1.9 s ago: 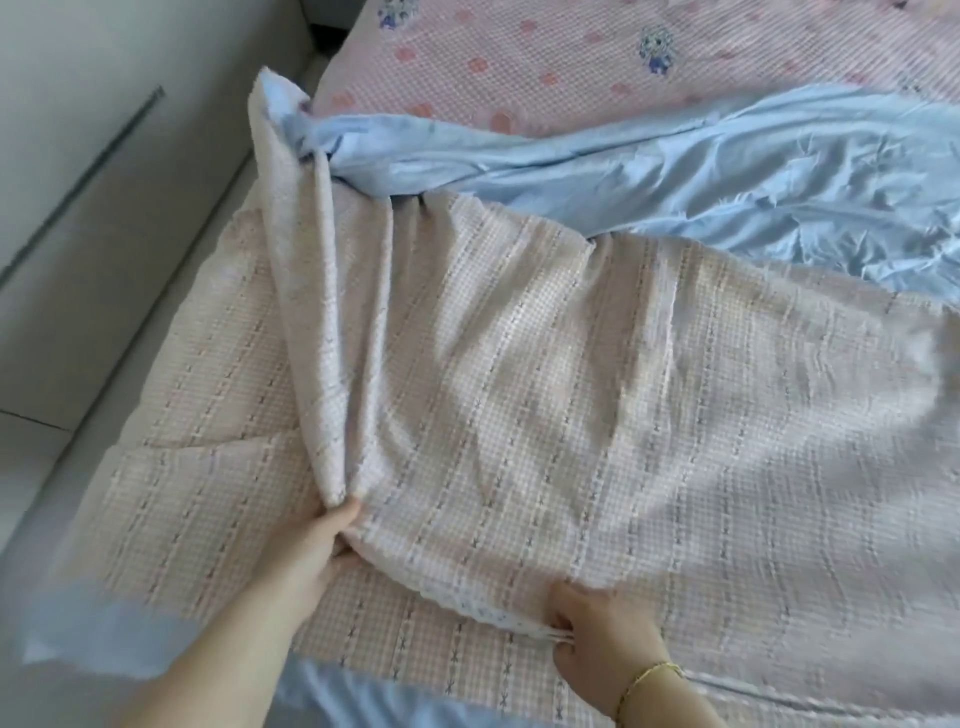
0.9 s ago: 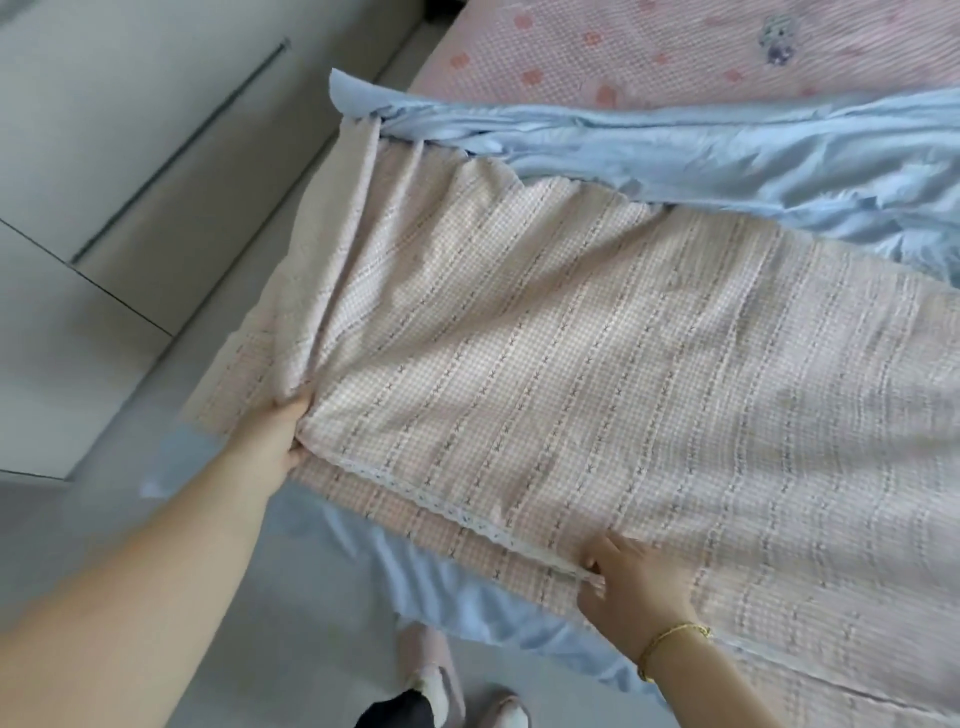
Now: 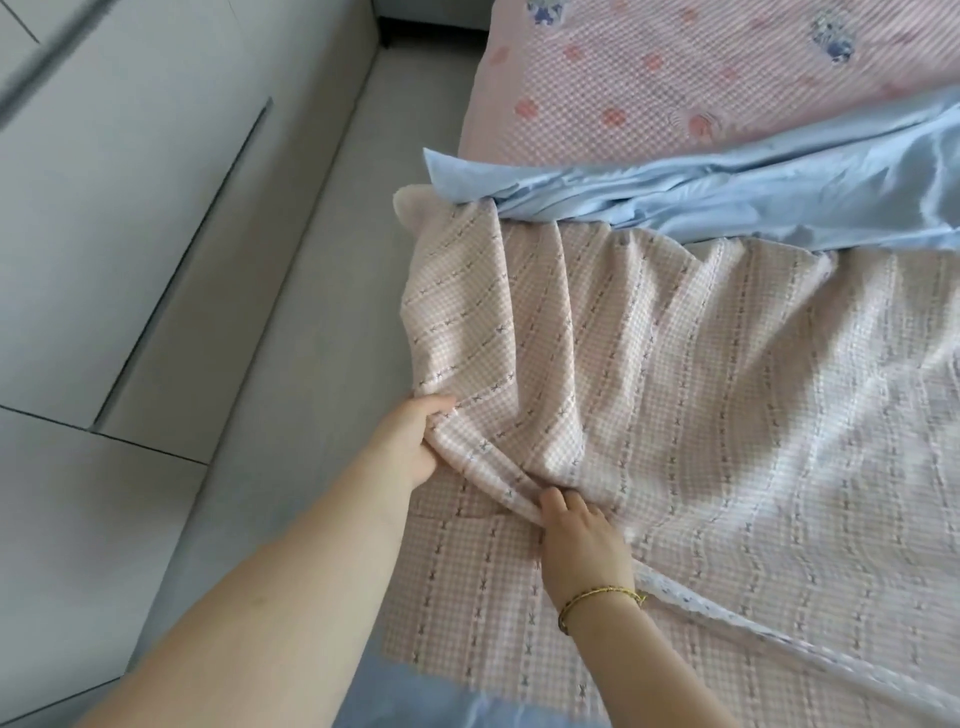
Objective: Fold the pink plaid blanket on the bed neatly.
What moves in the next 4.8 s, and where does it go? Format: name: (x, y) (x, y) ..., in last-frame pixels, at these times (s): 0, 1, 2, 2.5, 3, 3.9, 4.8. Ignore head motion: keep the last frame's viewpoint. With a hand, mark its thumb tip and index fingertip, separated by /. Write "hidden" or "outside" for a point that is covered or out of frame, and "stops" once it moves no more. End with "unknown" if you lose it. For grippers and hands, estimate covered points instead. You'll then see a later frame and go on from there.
pink plaid blanket: (690, 443) (693, 457) (695, 479) (714, 485) (850, 520) (957, 572) (576, 478)
left hand: (461, 408)/(465, 395) (345, 444)/(323, 415) (321, 508)/(353, 482) (336, 670)/(355, 602) (652, 697)/(691, 665) (659, 718)/(645, 688) (319, 614)/(349, 601)
right hand: (550, 508)/(534, 471) (562, 537)/(557, 543) (639, 577)/(628, 572) (632, 716)/(611, 662) (910, 717)/(903, 727) outside (451, 657)/(423, 700)

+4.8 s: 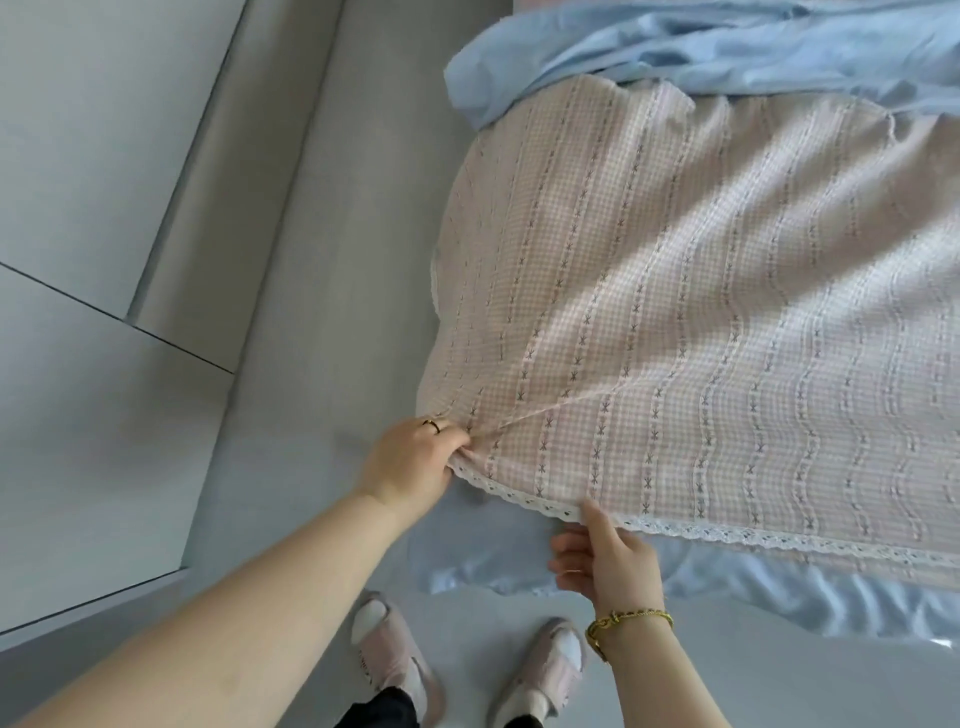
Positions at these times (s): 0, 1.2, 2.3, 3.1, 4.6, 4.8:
pink plaid blanket: (705, 323) (584, 305) (497, 273) (450, 271) (805, 145) (737, 223)
left hand: (436, 469)/(457, 462) (351, 379)/(349, 363) (328, 358)/(340, 334) (292, 456)/(308, 402) (442, 186)/(446, 176) (463, 220)/(449, 198)
right hand: (574, 498)/(557, 531) (402, 397)/(414, 402) (299, 370)/(275, 356) (293, 324)/(266, 334) (709, 228)/(710, 233) (628, 245)/(646, 264)

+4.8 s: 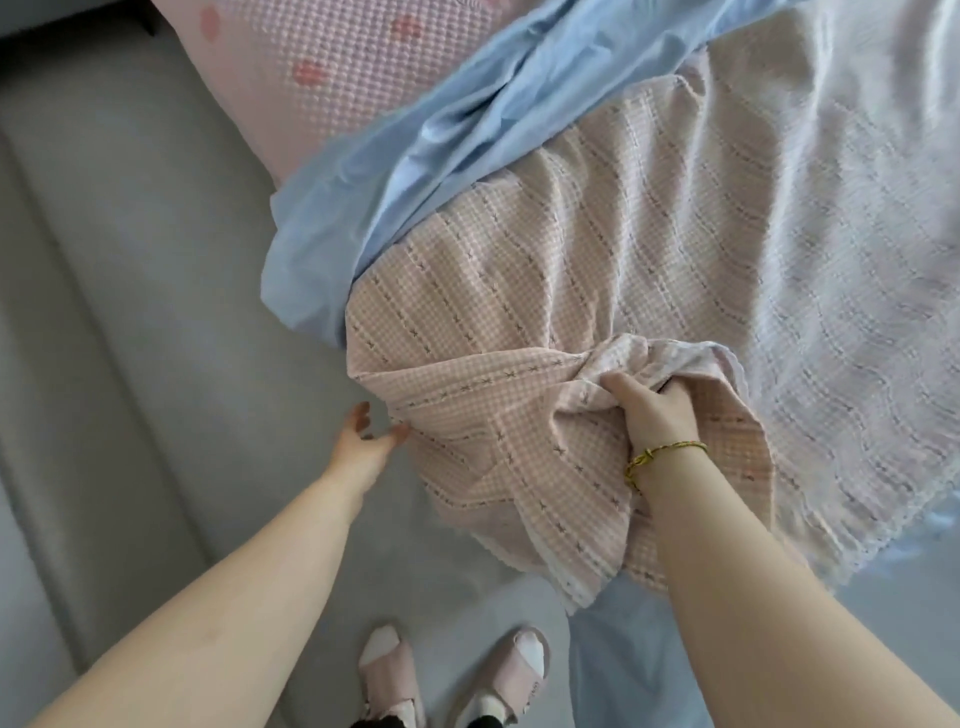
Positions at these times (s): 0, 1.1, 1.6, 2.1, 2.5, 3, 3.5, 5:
pink plaid blanket: (675, 293) (587, 332) (727, 315) outside outside outside outside hidden
left hand: (407, 422)/(367, 400) (366, 515)/(370, 495) (263, 514)/(289, 510) (640, 58)/(602, 74) outside outside outside unknown
right hand: (598, 370)/(613, 361) (625, 401)/(620, 396) (843, 430)/(818, 407) outside (729, 77)/(752, 30) outside outside unknown

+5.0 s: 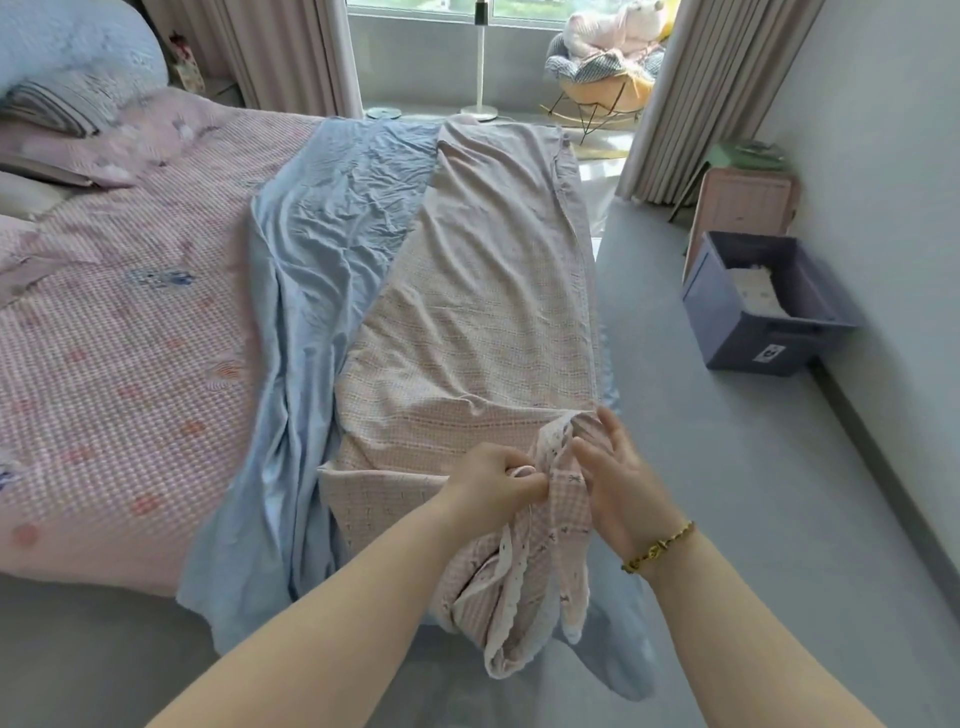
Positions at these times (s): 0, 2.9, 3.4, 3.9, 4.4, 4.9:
pink plaid blanket: (480, 353) hidden (471, 388) (464, 349) (473, 376) (474, 385)

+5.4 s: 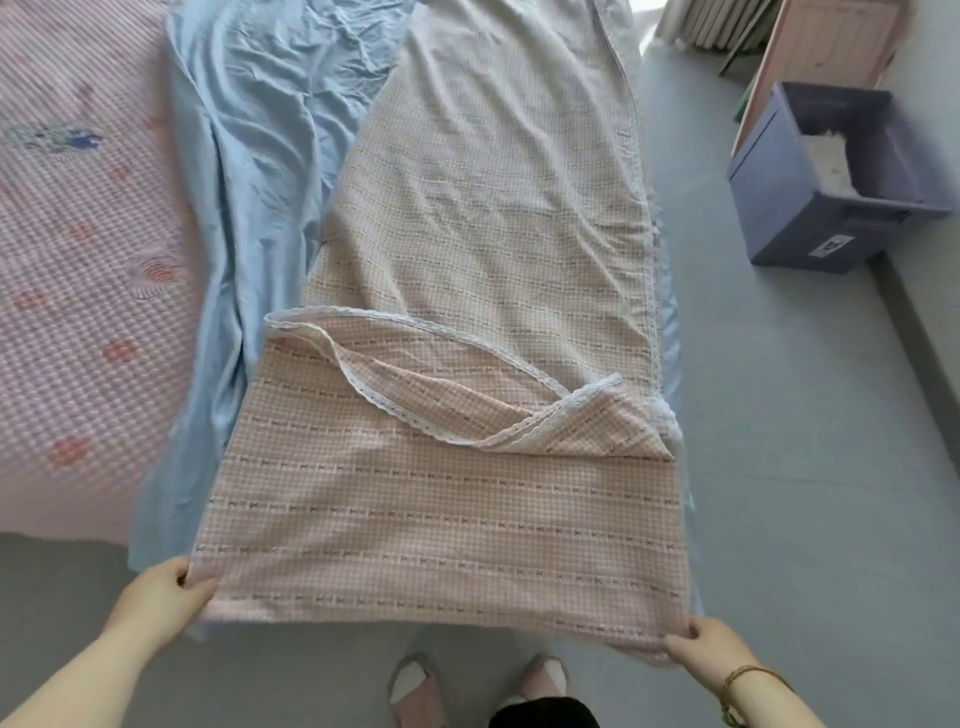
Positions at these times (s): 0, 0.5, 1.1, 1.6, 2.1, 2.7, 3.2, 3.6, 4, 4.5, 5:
pink plaid blanket: (480, 338) (492, 331) (502, 317) (496, 308) (473, 299) (457, 301) (468, 310) (483, 289) (484, 306) (477, 329) (472, 350)
left hand: (213, 596)/(205, 588) (517, 377)/(500, 345) (542, 458)/(527, 395) (388, 302)/(371, 283) (322, 303)/(305, 310) (312, 305)/(284, 301) (444, 332)/(427, 306) (443, 322)/(410, 307) (425, 332)/(392, 306) (326, 382)/(296, 335) (327, 333)/(323, 331)
right hand: (648, 637)/(652, 636) (648, 371)/(646, 389) (575, 383)/(589, 353) (647, 367)/(644, 364) (494, 357)/(506, 365) (513, 342)/(522, 364) (617, 304)/(636, 303) (665, 276)/(669, 285) (646, 314)/(654, 331) (650, 445)/(659, 447) (588, 375)/(602, 342)

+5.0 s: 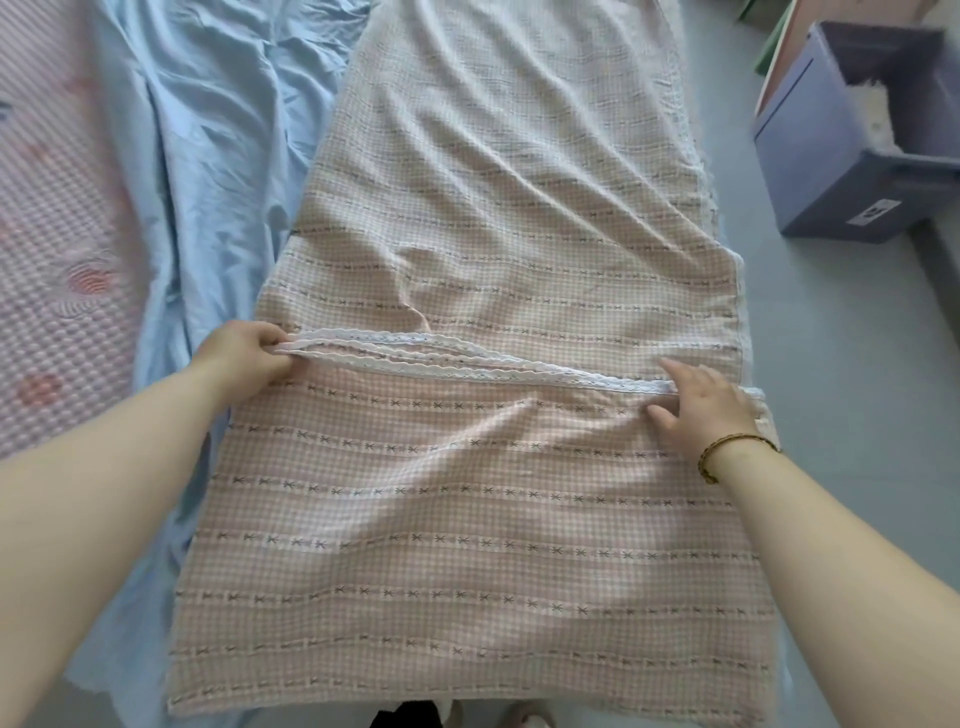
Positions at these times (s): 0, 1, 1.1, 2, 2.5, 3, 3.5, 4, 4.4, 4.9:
pink plaid blanket: (495, 368) (507, 355) (495, 377) (536, 405) (612, 320) (678, 200) (542, 65) (503, 114) (510, 142) (508, 150)
left hand: (305, 355)/(299, 351) (246, 500)/(183, 487) (216, 593)/(179, 611) (172, 593)/(218, 575) (87, 501)/(171, 456) outside (114, 40)/(139, 39) (290, 198)/(289, 221) (309, 227)/(289, 240) (291, 240)/(283, 267)
right hand: (646, 395)/(658, 350) (611, 493)/(626, 448) (625, 569)/(625, 532) (735, 685)/(752, 708) (940, 711)/(933, 696) outside outside (690, 245)/(694, 252) (677, 281)/(715, 280) (698, 306)/(689, 325)

